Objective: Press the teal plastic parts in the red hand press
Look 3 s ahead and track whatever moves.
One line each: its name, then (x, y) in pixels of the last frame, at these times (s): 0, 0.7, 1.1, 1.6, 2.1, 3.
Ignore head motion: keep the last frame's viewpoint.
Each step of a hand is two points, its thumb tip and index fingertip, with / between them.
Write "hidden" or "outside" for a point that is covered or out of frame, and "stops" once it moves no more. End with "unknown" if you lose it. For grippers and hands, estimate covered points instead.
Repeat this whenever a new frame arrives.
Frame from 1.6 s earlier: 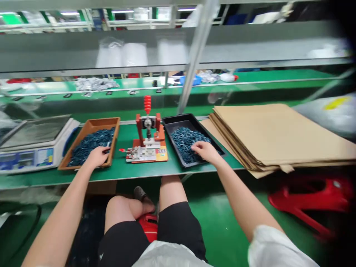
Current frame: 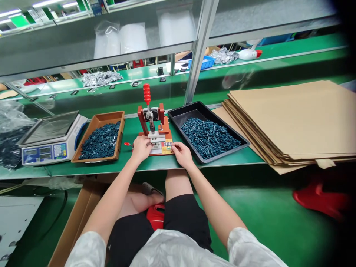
red ribbed press handle: (147, 93) (147, 93) (147, 93) (147, 93) (147, 93) (149, 121)
left hand: (152, 144)/(152, 145) (155, 149)/(154, 144) (155, 149)/(155, 146) (128, 138)/(126, 133) (141, 133)/(136, 126) (152, 122)/(155, 117)
right hand: (171, 147)/(171, 146) (162, 143)/(160, 142) (157, 145)/(153, 142) (158, 145)/(153, 143) unknown

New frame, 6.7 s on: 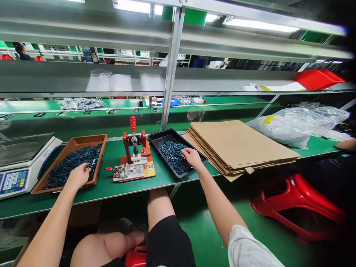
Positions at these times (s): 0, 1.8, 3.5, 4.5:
teal plastic part: (182, 153) (145, 181) hidden hidden
left hand: (90, 167)/(90, 163) (142, 187)/(147, 185) unknown
right hand: (180, 150)/(180, 153) (148, 182)/(146, 184) (140, 167)/(136, 163) (142, 167)/(139, 163)

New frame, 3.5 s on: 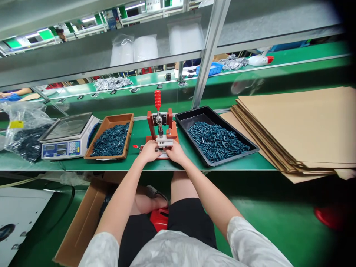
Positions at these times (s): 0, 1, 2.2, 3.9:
right hand: (165, 148)/(160, 143) (166, 148)/(163, 144) (165, 150)/(164, 147) (204, 147)/(205, 148)

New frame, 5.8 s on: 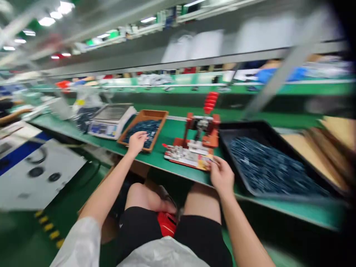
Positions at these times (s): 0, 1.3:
left hand: (148, 135)/(150, 135) (191, 159)/(192, 154)

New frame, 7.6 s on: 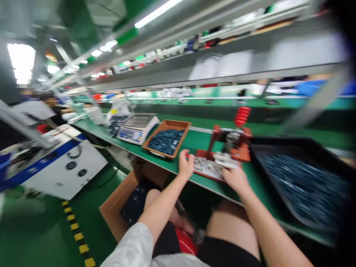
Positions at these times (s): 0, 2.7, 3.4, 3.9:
left hand: (191, 155)/(189, 153) (133, 186)/(133, 187) (169, 145)/(167, 147) (168, 150)/(168, 150)
right hand: (223, 165)/(218, 165) (307, 200)/(305, 199) (295, 194)/(299, 199) (266, 182)/(261, 176)

